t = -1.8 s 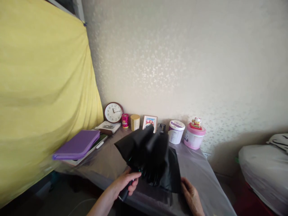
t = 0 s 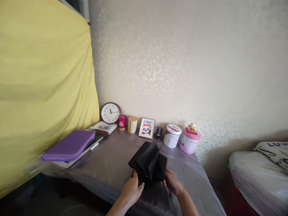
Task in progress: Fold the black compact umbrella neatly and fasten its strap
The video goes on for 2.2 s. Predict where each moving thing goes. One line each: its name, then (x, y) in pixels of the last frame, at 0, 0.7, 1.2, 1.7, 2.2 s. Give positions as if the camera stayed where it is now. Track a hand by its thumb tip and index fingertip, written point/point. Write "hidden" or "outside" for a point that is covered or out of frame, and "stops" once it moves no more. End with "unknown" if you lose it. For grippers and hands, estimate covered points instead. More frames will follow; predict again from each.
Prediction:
black compact umbrella: (149, 164) (156, 174) (158, 176) stops
left hand: (142, 183)/(138, 171) (143, 191)/(136, 172) (140, 194)/(144, 175) (141, 196)/(147, 177) (141, 196)/(142, 175)
right hand: (160, 170)/(161, 176) (178, 186)/(177, 184) (181, 185)/(180, 184) (168, 165)/(162, 161) (159, 167)/(152, 165)

